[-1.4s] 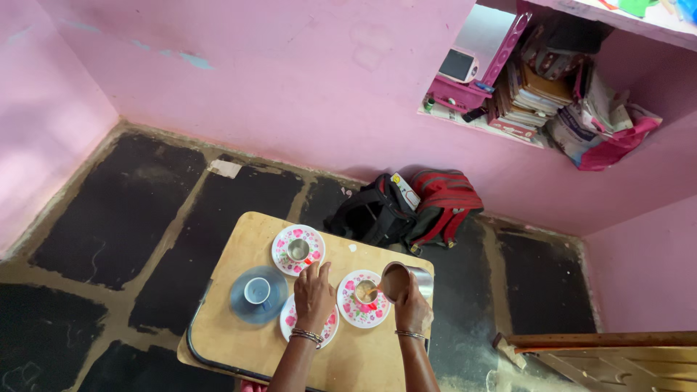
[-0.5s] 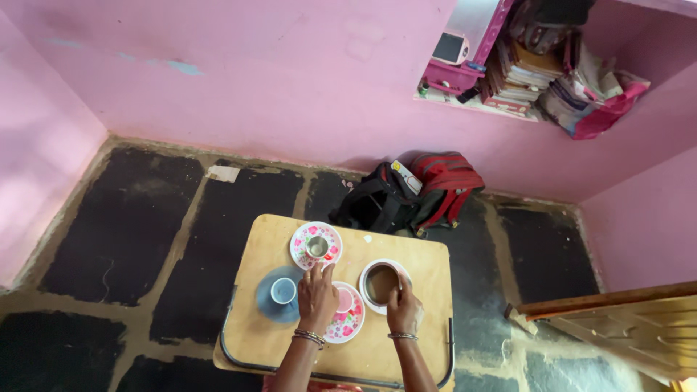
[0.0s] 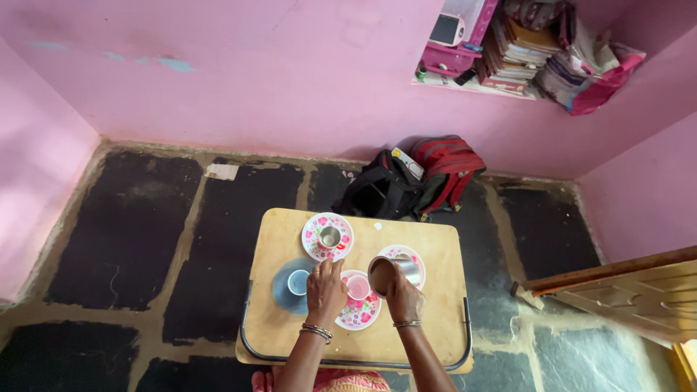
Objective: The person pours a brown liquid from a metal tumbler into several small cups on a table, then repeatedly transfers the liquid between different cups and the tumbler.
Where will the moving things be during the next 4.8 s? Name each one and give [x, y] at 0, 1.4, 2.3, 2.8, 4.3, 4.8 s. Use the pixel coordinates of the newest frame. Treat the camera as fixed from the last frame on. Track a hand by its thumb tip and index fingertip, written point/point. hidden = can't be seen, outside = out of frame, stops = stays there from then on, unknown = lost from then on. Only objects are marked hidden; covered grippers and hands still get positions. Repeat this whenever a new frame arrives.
steel tumbler: [392, 273] [399, 259] [397, 257] [379, 245] [359, 202] [360, 196]
left hand: [342, 282]/[341, 259] [342, 276]/[342, 253] [338, 267]/[340, 246] [328, 263]/[326, 241] [319, 248]/[310, 228] [318, 248]/[310, 228]
right hand: [393, 280]/[396, 262] [397, 273]/[401, 250] [397, 268]/[398, 247] [393, 247]/[394, 229] [358, 215]/[353, 192] [362, 209]/[354, 187]

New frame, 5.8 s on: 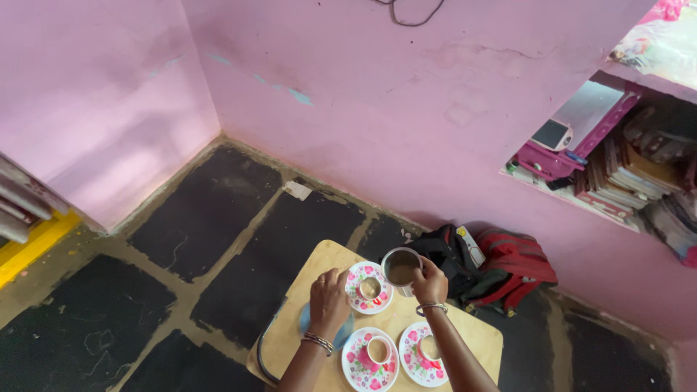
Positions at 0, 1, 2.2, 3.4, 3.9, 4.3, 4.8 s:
steel tumbler: [403, 269] [341, 284] [339, 273] [343, 274] [385, 291] [425, 294] [419, 296]
left hand: [347, 293]/[346, 270] [300, 303]/[302, 282] [302, 311]/[302, 285] [305, 312]/[307, 289] [324, 311]/[326, 289] [357, 305]/[358, 283] [371, 306]/[371, 286]
right hand: [416, 266]/[417, 258] [337, 302]/[338, 276] [343, 300]/[335, 272] [345, 299]/[338, 275] [403, 290]/[404, 282] [436, 293]/[443, 290] [428, 296]/[432, 289]

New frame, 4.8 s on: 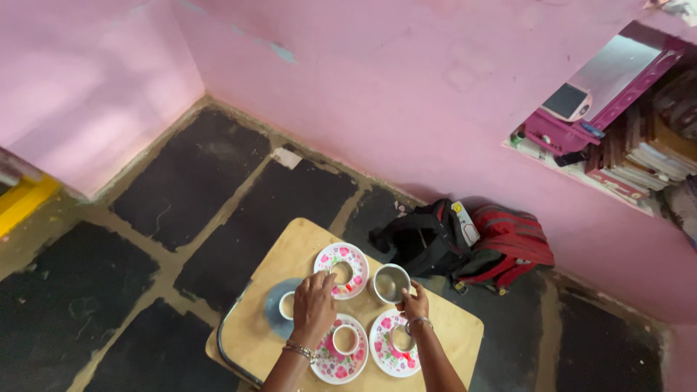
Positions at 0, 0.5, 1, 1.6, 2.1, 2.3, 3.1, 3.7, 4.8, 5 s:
orange and white steel-lined cup: [402, 339] [402, 339] [402, 339] [408, 338] [427, 293] [426, 285] [440, 273] [444, 265] [435, 266] [430, 272]
left hand: [332, 296]/[333, 275] [355, 305]/[357, 283] [368, 317]/[371, 292] [364, 317]/[368, 294] [368, 307]/[373, 284] stops
right hand: [401, 283]/[407, 275] [431, 320]/[431, 315] [404, 345]/[405, 347] [411, 345]/[403, 346] [435, 311]/[431, 317] [434, 301]/[435, 305] [450, 287]/[454, 292] [452, 280]/[457, 286] [438, 288]/[444, 293] [432, 290]/[438, 294]

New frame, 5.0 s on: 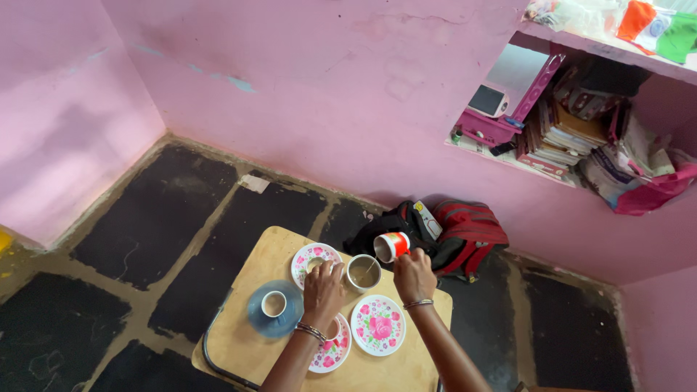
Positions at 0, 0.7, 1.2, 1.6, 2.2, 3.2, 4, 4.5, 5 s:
orange and white steel-lined cup: [392, 246] [382, 319] stops
pink cup: [332, 330] [332, 330] [332, 330] [331, 329] [377, 282] [408, 250] [406, 242] stops
left hand: [340, 285]/[341, 263] [338, 310]/[340, 286] [331, 306]/[334, 284] [323, 307]/[323, 283] [339, 287]/[339, 266] stops
right hand: [396, 261]/[401, 265] [383, 320]/[383, 326] [340, 346]/[348, 333] [328, 335]/[326, 339] [387, 293]/[386, 293] [416, 258]/[418, 258] [411, 252]/[414, 252] [408, 252]/[412, 253] [404, 251]/[408, 252]

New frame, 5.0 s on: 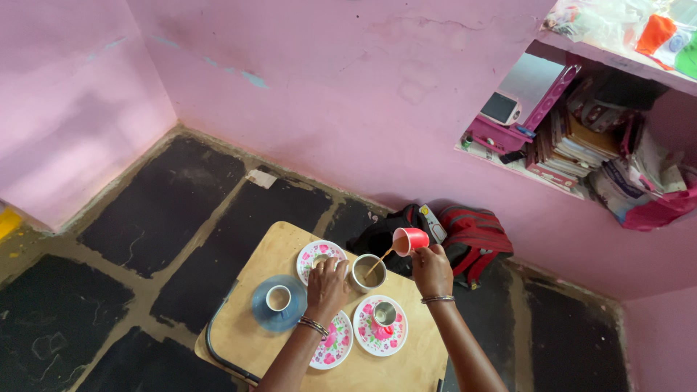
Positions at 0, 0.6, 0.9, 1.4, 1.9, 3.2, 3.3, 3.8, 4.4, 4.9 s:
pink cup: [409, 241] [407, 239] [406, 238] [377, 270] [332, 332] stops
blue cup: [278, 298] [278, 298] [278, 298] [278, 298] [278, 298] [284, 292] [298, 287] [387, 267] [399, 264] [409, 255]
left hand: [345, 283]/[346, 261] [343, 279]/[343, 258] [343, 279]/[344, 259] [336, 284]/[339, 265] [314, 301]/[316, 276] [272, 280]/[278, 259] [277, 275]/[284, 254] [322, 263]/[329, 243] [329, 262]/[335, 245] [332, 260]/[338, 243]
right hand: [413, 251]/[417, 252] [409, 252]/[412, 254] [405, 252]/[410, 255] [388, 279]/[388, 282] [336, 331]/[336, 335] [284, 301]/[278, 304] [300, 299]/[294, 301] [389, 283]/[387, 286] [405, 275]/[408, 279] [414, 267]/[418, 268]

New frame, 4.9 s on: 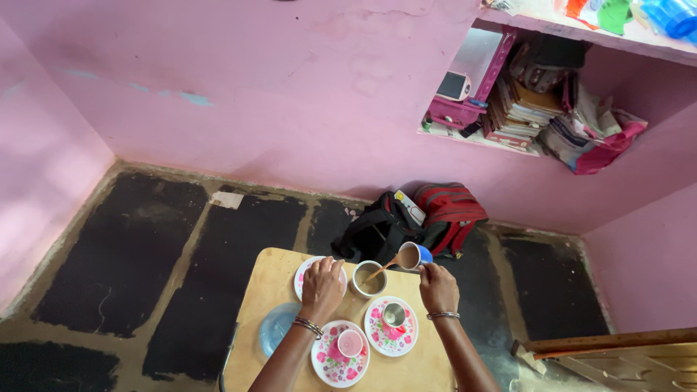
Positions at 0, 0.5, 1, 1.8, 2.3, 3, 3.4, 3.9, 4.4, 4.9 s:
blue cup: [414, 256] [413, 252] [414, 249] [414, 249] [408, 256] [286, 321] [288, 330] stops
orange and white steel-lined cup: [322, 283] [322, 283] [322, 283] [322, 283] [322, 283] [322, 283] [322, 283] [322, 283] [318, 284] [340, 281]
left hand: [339, 279]/[340, 260] [340, 283]/[340, 264] [340, 284]/[340, 264] [341, 284]/[341, 263] [335, 288]/[334, 270] [267, 319]/[267, 296] [266, 317]/[267, 296] [270, 309]/[270, 288] [274, 311]/[274, 288] [299, 303]/[300, 280]
right hand: [422, 266]/[425, 266] [421, 263]/[424, 262] [421, 262]/[424, 262] [418, 267]/[422, 267] [413, 270]/[415, 267] [288, 328]/[285, 336] [288, 339]/[295, 333] [323, 292]/[335, 278] [318, 287]/[316, 291] [347, 293]/[342, 298]

